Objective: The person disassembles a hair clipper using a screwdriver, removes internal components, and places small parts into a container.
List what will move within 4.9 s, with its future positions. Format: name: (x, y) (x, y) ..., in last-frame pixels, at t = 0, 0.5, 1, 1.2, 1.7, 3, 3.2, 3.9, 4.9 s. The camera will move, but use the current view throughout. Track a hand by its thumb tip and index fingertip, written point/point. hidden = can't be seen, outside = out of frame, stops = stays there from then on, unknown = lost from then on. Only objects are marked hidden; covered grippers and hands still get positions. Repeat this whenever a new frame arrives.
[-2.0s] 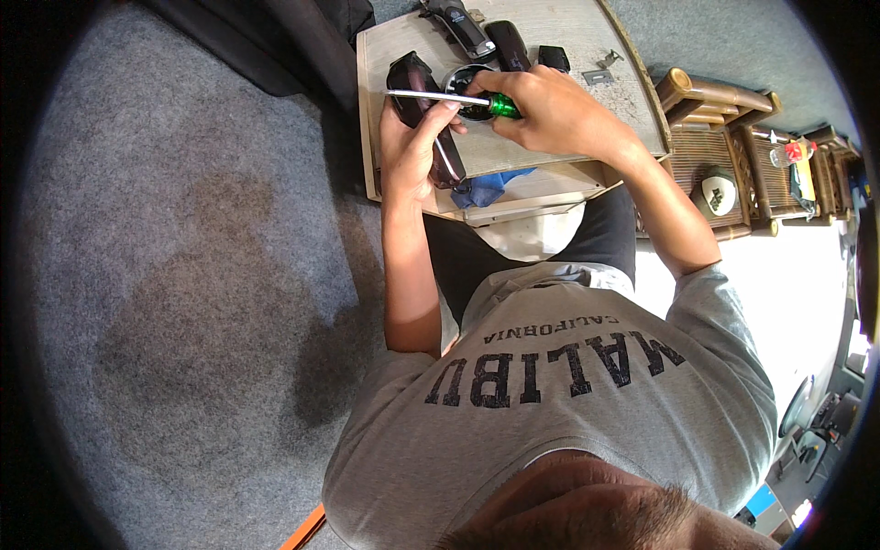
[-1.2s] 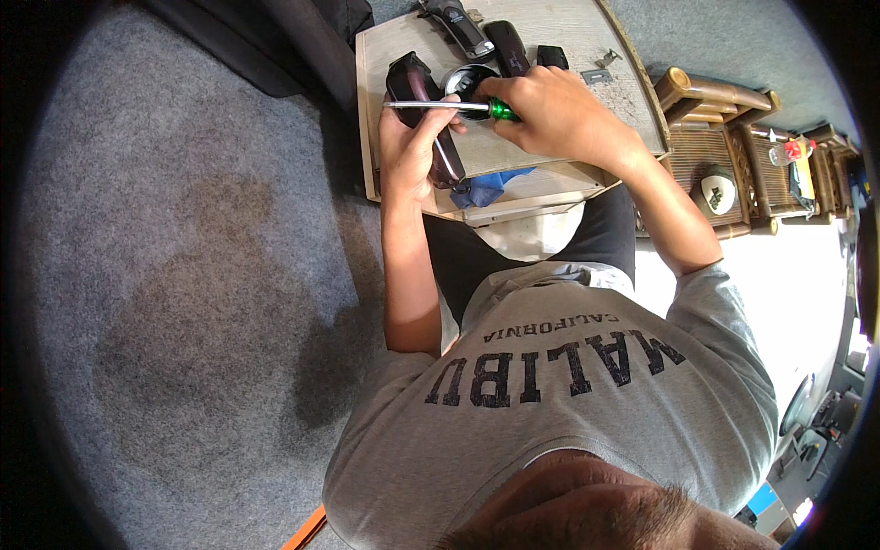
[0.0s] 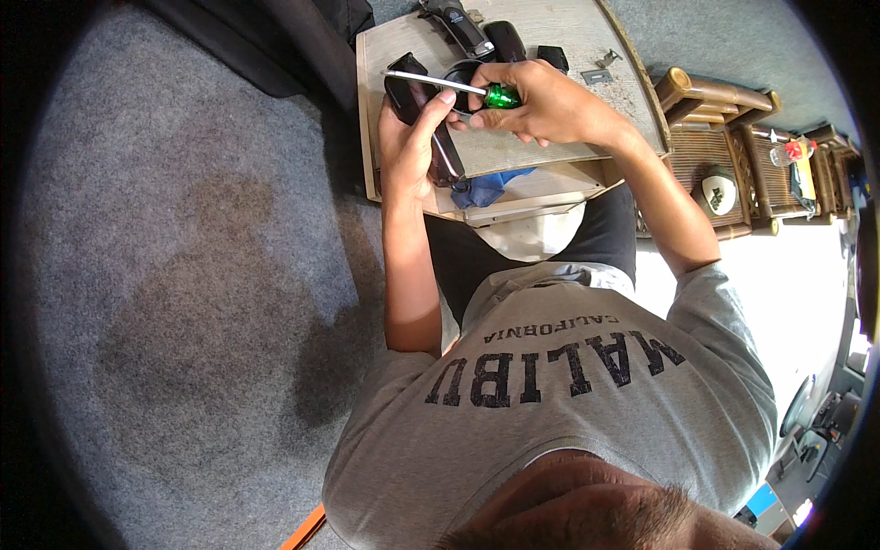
maroon and black hair clipper: (425, 121) (428, 119) (420, 121) (418, 119) (432, 127) (464, 140) (464, 140) (467, 147) (455, 153)
green-handled screwdriver: (485, 92) (484, 75) (450, 61) (445, 45) (548, 50) (530, 83) (529, 82) (527, 78) (532, 122)
small round black container: (465, 87) (460, 78) (438, 70) stops
left hand: (453, 94)/(438, 88) (447, 81)/(445, 92) (426, 82)/(426, 81) (418, 81)/(416, 81) (403, 94)/(440, 93) (480, 131)/(459, 84) (481, 133)/(461, 84) (486, 145)/(471, 98) (443, 105)/(451, 103)
right hand: (481, 127)/(484, 110) (474, 105)/(480, 99) (447, 87)/(447, 83) (435, 73)/(440, 69) (502, 64)/(504, 64) (487, 99)/(487, 96) (488, 101)/(489, 99) (494, 113)/(501, 114) (547, 147)/(536, 120)

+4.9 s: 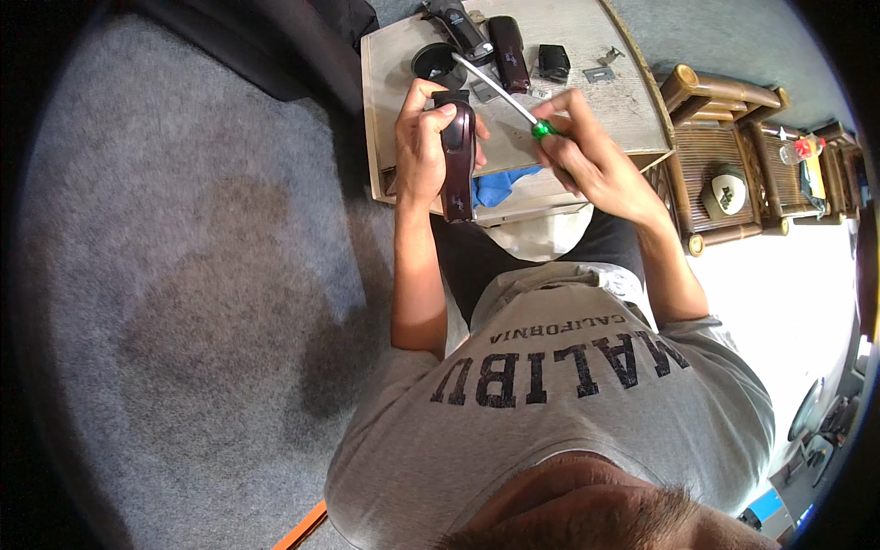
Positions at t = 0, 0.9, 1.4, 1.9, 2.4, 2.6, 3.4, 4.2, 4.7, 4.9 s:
maroon and black hair clipper: (458, 154) (460, 157) (467, 159) (476, 139) (488, 137) (489, 137) stops
green-handled screwdriver: (533, 122) (551, 153) (561, 162) (574, 170) (582, 165) stops
left hand: (444, 107)/(453, 105) (444, 111)/(457, 102) (462, 122)/(461, 104) (495, 132)/(473, 110) (504, 138)/(483, 107) (505, 139)/(483, 110) (509, 140)/(489, 114) stops
right hand: (548, 146)/(538, 120) (574, 178)/(558, 151) (585, 188)/(567, 157) (585, 194)/(593, 173) (588, 191)/(608, 184) (597, 183)/(615, 173) (598, 186)/(614, 174) (603, 187)/(615, 171) (607, 181)/(620, 172) (601, 199)/(622, 184)

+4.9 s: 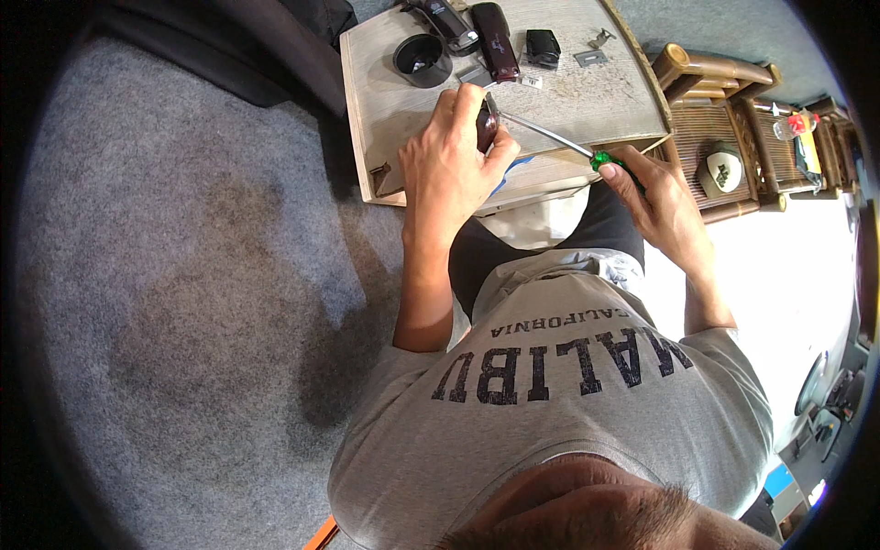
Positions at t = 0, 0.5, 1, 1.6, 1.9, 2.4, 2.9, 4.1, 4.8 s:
maroon and black hair clipper: (485, 129) (489, 131) (488, 132) (489, 133) (487, 132) (471, 127) (456, 150) (461, 145) (450, 154)
green-handled screwdriver: (584, 153) (585, 160) (586, 160) (582, 170) (580, 163) (581, 178) (636, 40) (625, 34) (565, 65)
small forked metal spring clip: (602, 39) (602, 39) (602, 39) (602, 39) (602, 39) (602, 39) (602, 39) (584, 45) (528, 70)
left hand: (502, 133)/(478, 102) (505, 135)/(483, 106) (503, 136)/(481, 105) (502, 136)/(484, 107) (501, 136)/(487, 106) (499, 128)/(471, 103) (437, 76)/(458, 92) (466, 114)/(463, 90) (437, 90)/(462, 91)
right hand: (599, 186)/(620, 169) (592, 187)/(615, 184) (590, 180)/(609, 170) (593, 170)/(593, 205) (582, 180)/(602, 168) (588, 169)/(575, 207) (615, 37)/(628, 37) (599, 35)/(609, 33) (525, 73)/(515, 61)

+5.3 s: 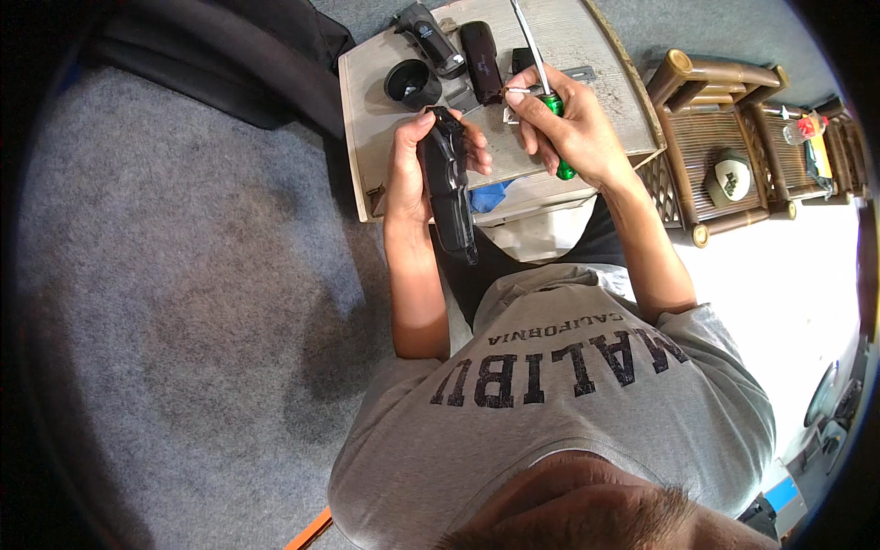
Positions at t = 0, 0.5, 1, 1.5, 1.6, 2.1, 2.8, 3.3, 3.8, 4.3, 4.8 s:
maroon and black hair clipper: (448, 181) (464, 176) stops
green-handled screwdriver: (547, 91) (547, 91) (502, 113) (505, 115) (507, 114) (517, 103) (511, 107) (511, 107) (514, 107) (510, 110) (507, 112)
small forked metal spring clip: (520, 91) (511, 94) (473, 123) (474, 125) (476, 124) (481, 113) (476, 121) (470, 130) stops
left hand: (422, 117)/(460, 118) (434, 107)/(467, 115) (429, 106)/(460, 108) (429, 107)/(456, 111) (429, 107)/(456, 111) (430, 111)/(461, 110) (426, 116)/(454, 112) (433, 114)/(455, 112) stops
right hand: (511, 97)/(506, 96) (501, 105)/(504, 96) (486, 129)/(479, 111) (480, 139)/(477, 125) (482, 138)/(479, 125) (490, 131)/(485, 105) (480, 142)/(480, 111) (471, 147)/(485, 126) (472, 143)/(487, 132) (478, 146)/(491, 135) (475, 147)/(488, 141)

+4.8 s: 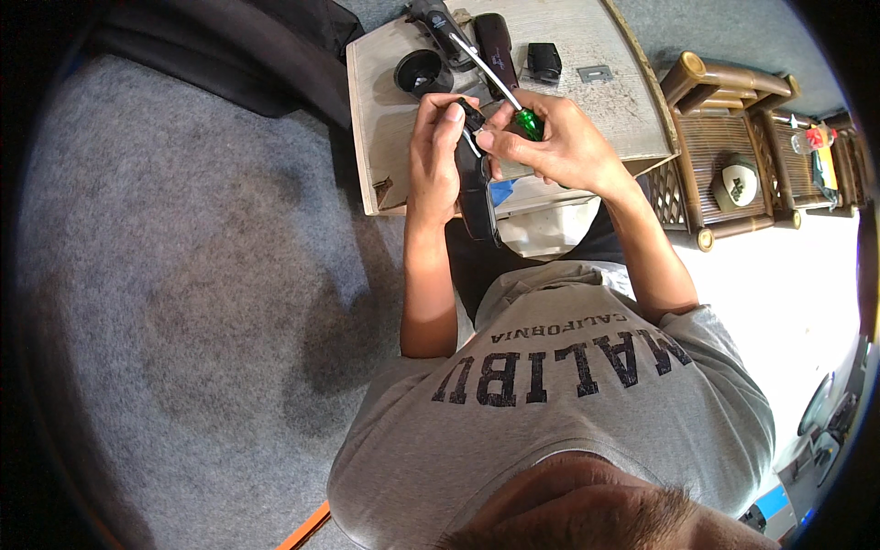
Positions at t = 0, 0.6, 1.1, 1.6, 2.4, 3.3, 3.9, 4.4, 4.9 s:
green-handled screwdriver: (520, 109) (521, 107) (530, 99) (536, 98) (536, 99) (526, 105) stops
small forked metal spring clip: (481, 128) (483, 112) (500, 102) (507, 107) (487, 105) (476, 125) stops
left hand: (447, 108)/(472, 107) (435, 103)/(468, 104) (480, 115)/(492, 92) (499, 120)/(495, 105) (481, 118)/(480, 105) (433, 102)/(464, 93) (464, 112)/(464, 89) (463, 111)/(454, 83) (436, 106)/(436, 89)
right hand: (486, 142)/(499, 137) (497, 122)/(502, 133) (515, 88)/(508, 125) (511, 92)/(515, 120) (504, 102)/(505, 120) (495, 123)/(496, 135) (483, 132)/(499, 124) stops

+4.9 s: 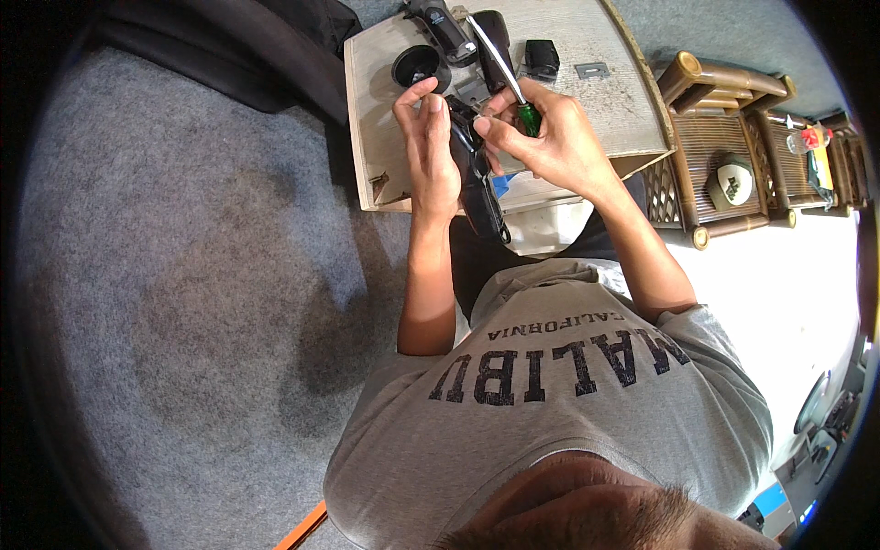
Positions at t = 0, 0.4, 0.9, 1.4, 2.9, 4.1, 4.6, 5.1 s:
maroon and black hair clipper: (472, 169) (472, 168) (471, 167) (472, 167) (472, 166) (440, 183) (442, 177) (445, 175)
green-handled screwdriver: (523, 103) (520, 106) (515, 109) (518, 109) (518, 109) (487, 115) (485, 113) (480, 119)
small forked metal spring clip: (477, 117) (474, 121) (471, 126) (473, 123) (473, 123) (437, 122) (434, 118) (430, 126)
left hand: (434, 102)/(433, 85) (431, 100)/(432, 84) (426, 102)/(429, 84) (428, 102)/(434, 84) (427, 104)/(434, 86) (406, 93)/(464, 100) (410, 91)/(456, 101) (412, 91)/(455, 97)
right hand: (480, 128)/(497, 123) (478, 135)/(494, 127) (475, 143)/(493, 130) (476, 140)/(491, 127) (478, 136)/(493, 126) (456, 130)/(452, 108) (452, 130)/(460, 114) (449, 136)/(456, 118)

